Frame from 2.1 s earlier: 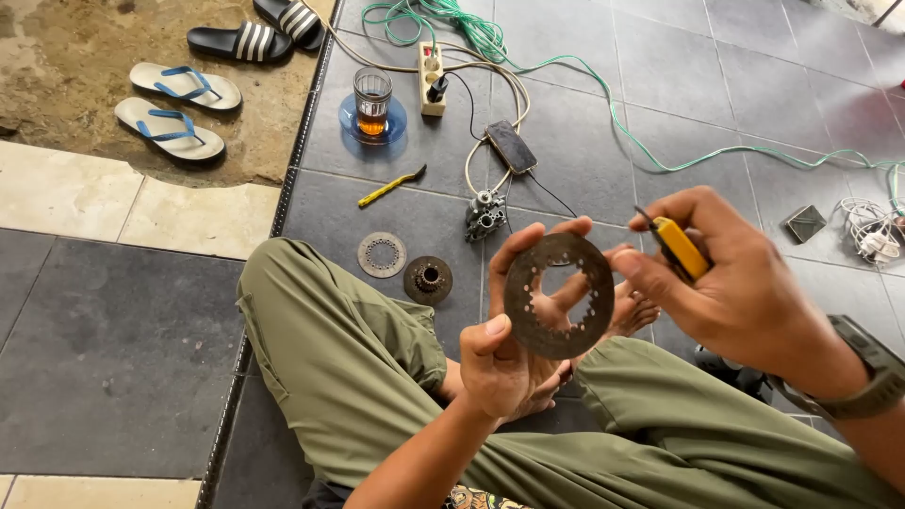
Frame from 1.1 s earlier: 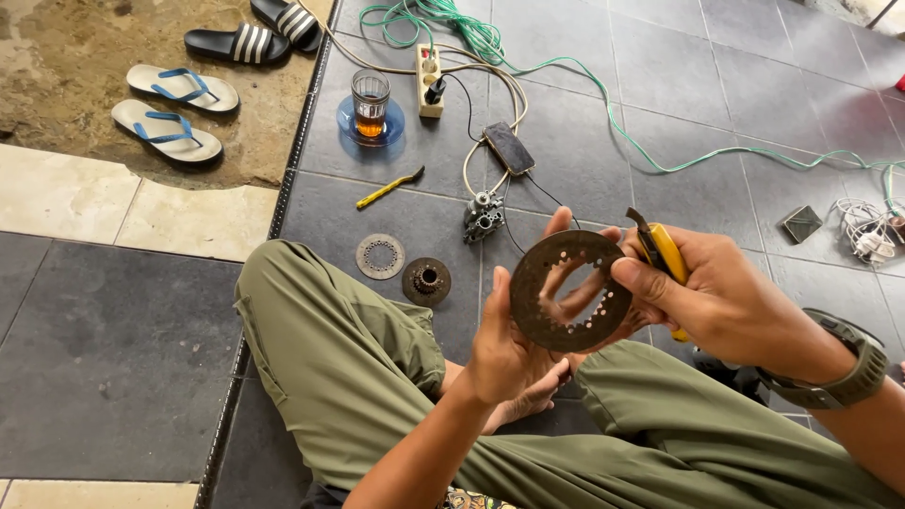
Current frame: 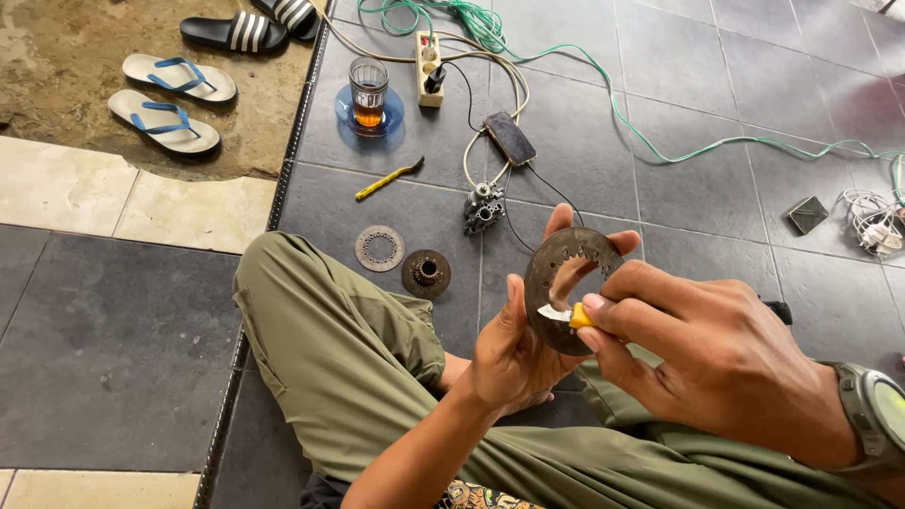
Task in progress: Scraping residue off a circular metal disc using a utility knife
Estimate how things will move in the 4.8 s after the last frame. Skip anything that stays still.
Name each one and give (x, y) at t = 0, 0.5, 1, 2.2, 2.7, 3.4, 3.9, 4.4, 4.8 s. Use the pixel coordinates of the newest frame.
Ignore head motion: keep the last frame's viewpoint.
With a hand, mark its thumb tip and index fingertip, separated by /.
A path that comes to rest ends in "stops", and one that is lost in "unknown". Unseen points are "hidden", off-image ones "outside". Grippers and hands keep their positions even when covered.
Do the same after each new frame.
dark metal ring disc with inner teeth: (573, 290) (569, 288) (566, 288) (568, 296) (572, 302) (576, 310) stops
left hand: (519, 271)/(566, 207) (515, 275)/(560, 205) (514, 278)/(556, 206) (511, 267)/(566, 210) (514, 266)/(572, 217) (524, 272)/(584, 223) stops
right hand: (604, 343)/(601, 323) (601, 344)/(596, 324) (597, 338)/(596, 321) (598, 327)/(591, 295) (605, 328)/(597, 306) (608, 317)/(599, 298) (606, 318)/(602, 304) (607, 319)/(604, 302) (607, 329)/(601, 309)

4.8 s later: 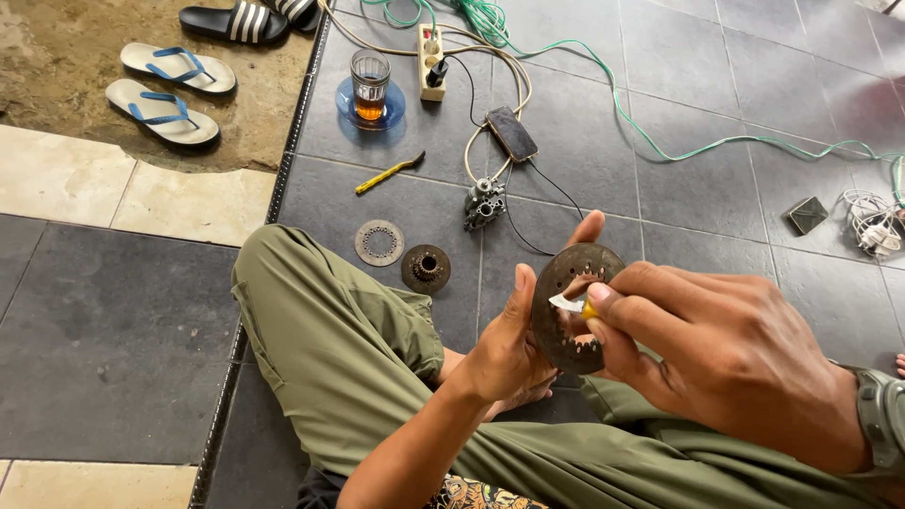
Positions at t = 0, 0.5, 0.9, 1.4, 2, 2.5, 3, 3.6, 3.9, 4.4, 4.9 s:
dark metal ring disc with inner teeth: (578, 308) (579, 305) (579, 305) (580, 308) (581, 315) (580, 300) (574, 301) (582, 309) (587, 315) (587, 320) (585, 326)
yellow and black utility knife: (590, 308) (589, 310) (589, 308) (592, 300) (631, 325) (603, 367) (680, 268) (645, 267) (634, 274) (629, 273) (618, 269)
left hand: (526, 267)/(587, 221) (527, 270)/(586, 217) (526, 271)/(582, 218) (523, 269)/(588, 221) (524, 253)/(614, 231) (523, 254)/(601, 219) (520, 251)/(589, 213) (532, 270)/(591, 220) (539, 274)/(600, 226) (539, 271)/(609, 232) (533, 273)/(624, 261)
right hand: (612, 328)/(607, 308) (617, 330)/(604, 301) (612, 329)/(610, 306) (619, 318)/(615, 301) (623, 335)/(590, 272) (611, 374)/(549, 305) (650, 284)/(694, 224) (624, 280)/(634, 249) (608, 283)/(632, 277) (605, 276)/(638, 280) (607, 273)/(635, 281)

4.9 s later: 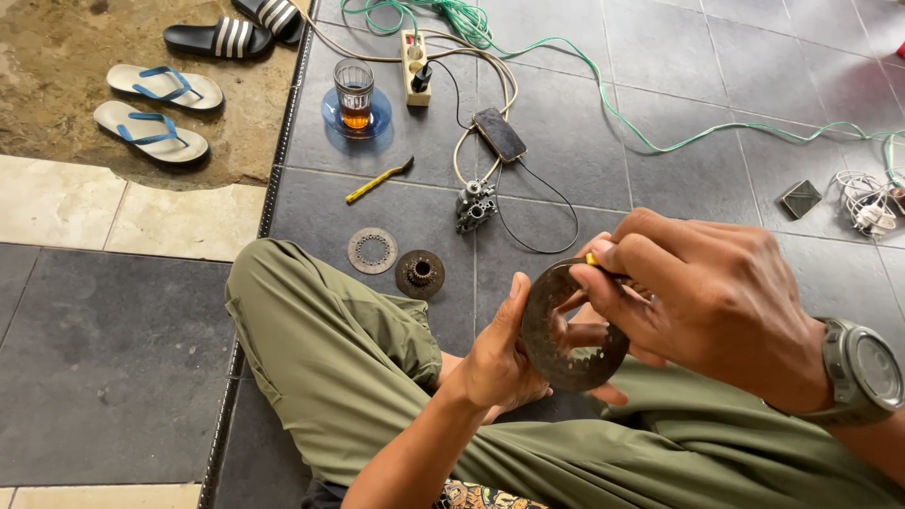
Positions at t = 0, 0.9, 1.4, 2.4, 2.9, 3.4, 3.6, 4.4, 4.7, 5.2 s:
yellow and black utility knife: (601, 266) (593, 276) (593, 274) (632, 265) (616, 267) (628, 259) (650, 259) (613, 262) (612, 260) (588, 261)
left hand: (520, 274)/(610, 257) (515, 268)/(618, 270) (518, 269)/(619, 260) (511, 265)/(618, 278) (514, 265)/(620, 275) (508, 271)/(615, 283) (513, 272)/(620, 278) (529, 290)/(602, 241) (531, 298)/(595, 236) (539, 300)/(591, 232)
right hand: (590, 270)/(618, 277) (592, 287)/(614, 287) (594, 283)/(613, 288) (616, 268)/(641, 267) (606, 271)/(631, 273) (618, 272)/(644, 271) (624, 262)/(656, 262) (592, 261)/(643, 284) (594, 262)/(636, 279) (580, 270)/(619, 285)

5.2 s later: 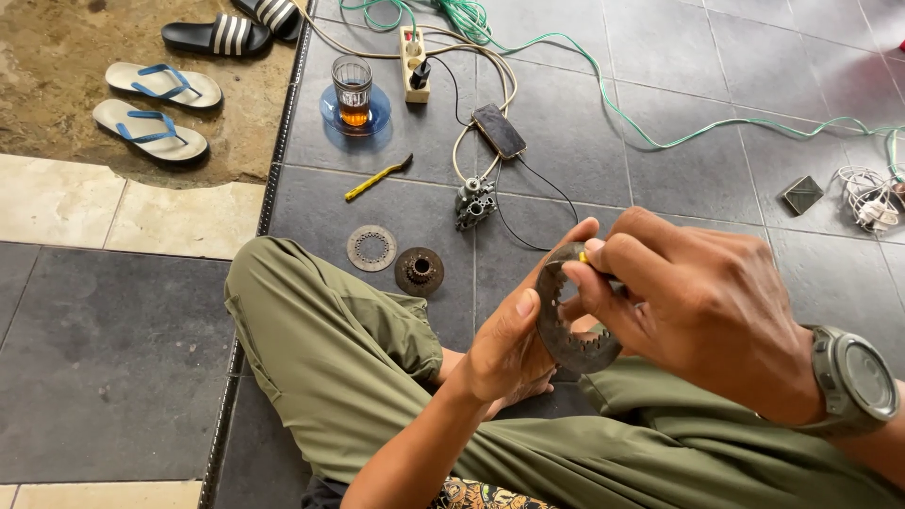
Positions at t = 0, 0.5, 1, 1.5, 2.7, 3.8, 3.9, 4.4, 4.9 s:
yellow and black utility knife: (588, 259) (596, 252) (578, 278) (688, 243) (588, 257) (670, 240) (710, 234) (706, 231) (666, 245)
left hand: (539, 298)/(591, 230) (539, 301)/(590, 228) (541, 297)/(588, 226) (528, 314)/(586, 222) (542, 334)/(588, 224) (512, 338)/(584, 226) (506, 341)/(587, 229) (506, 346)/(572, 221) (542, 361)/(562, 215)
right hand: (581, 267)/(619, 283) (588, 256)/(626, 274) (577, 292)/(597, 289) (648, 237)/(681, 242) (578, 266)/(609, 272) (615, 242)/(656, 241) (660, 228)/(695, 227) (654, 225)/(688, 219) (619, 251)/(653, 238)

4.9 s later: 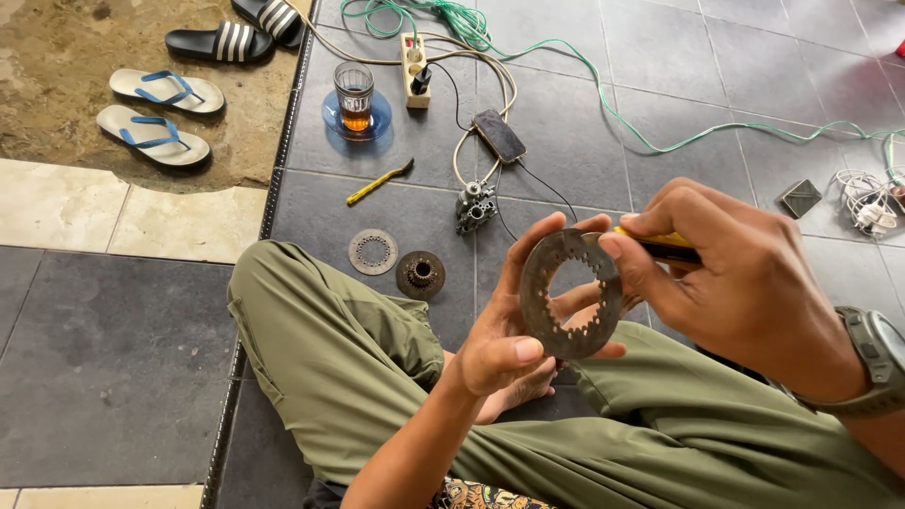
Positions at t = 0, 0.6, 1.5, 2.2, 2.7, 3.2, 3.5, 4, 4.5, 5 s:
yellow and black utility knife: (660, 245) (640, 249) (607, 248) (608, 248) (603, 247) stops
left hand: (540, 362)/(558, 217) (516, 311)/(560, 215) (533, 329)/(579, 225) stops
right hand: (614, 252)/(647, 238) (603, 252)/(635, 245) (584, 248)/(615, 249) (590, 246)/(619, 251) (586, 246)/(621, 258) (591, 247)/(614, 251) (590, 248)/(620, 255) (589, 251)/(622, 275) (587, 251)/(618, 265) (589, 248)/(617, 257)

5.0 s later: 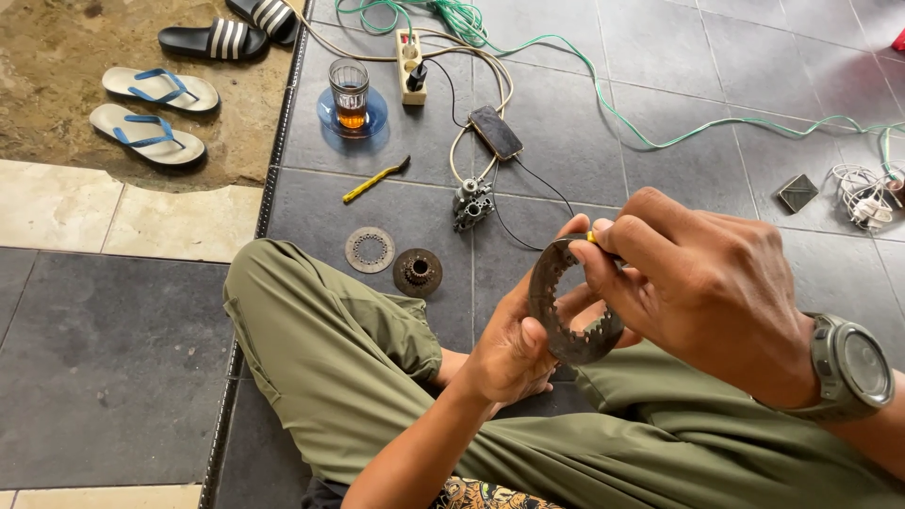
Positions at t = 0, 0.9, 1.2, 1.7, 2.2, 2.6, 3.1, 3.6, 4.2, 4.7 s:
dark metal ring disc with inner teeth: (575, 298) (581, 313) (579, 323) (557, 298) (553, 279) (587, 286) (587, 282) (585, 276) (581, 273) (569, 268)
yellow and black utility knife: (600, 245) (684, 223) (688, 224) (668, 238) (634, 247) (649, 231) (651, 222) (650, 213) (643, 212) (635, 213)
left hand: (535, 330)/(585, 223) (526, 333)/(577, 221) (513, 345)/(577, 235) (539, 287)/(554, 223) (519, 262)/(533, 219) (541, 272)/(542, 243) (507, 258)/(559, 225) (552, 285)/(577, 239) (542, 278)/(572, 257) (536, 272)/(563, 259)
right hand: (589, 246)/(617, 254) (636, 218)/(671, 214) (640, 230)/(668, 209) (618, 264)/(635, 232) (599, 264)/(603, 260) (611, 244)/(613, 225) (612, 235)/(621, 206) (610, 231)/(621, 206) (604, 230)/(618, 207) (621, 223)/(609, 193)

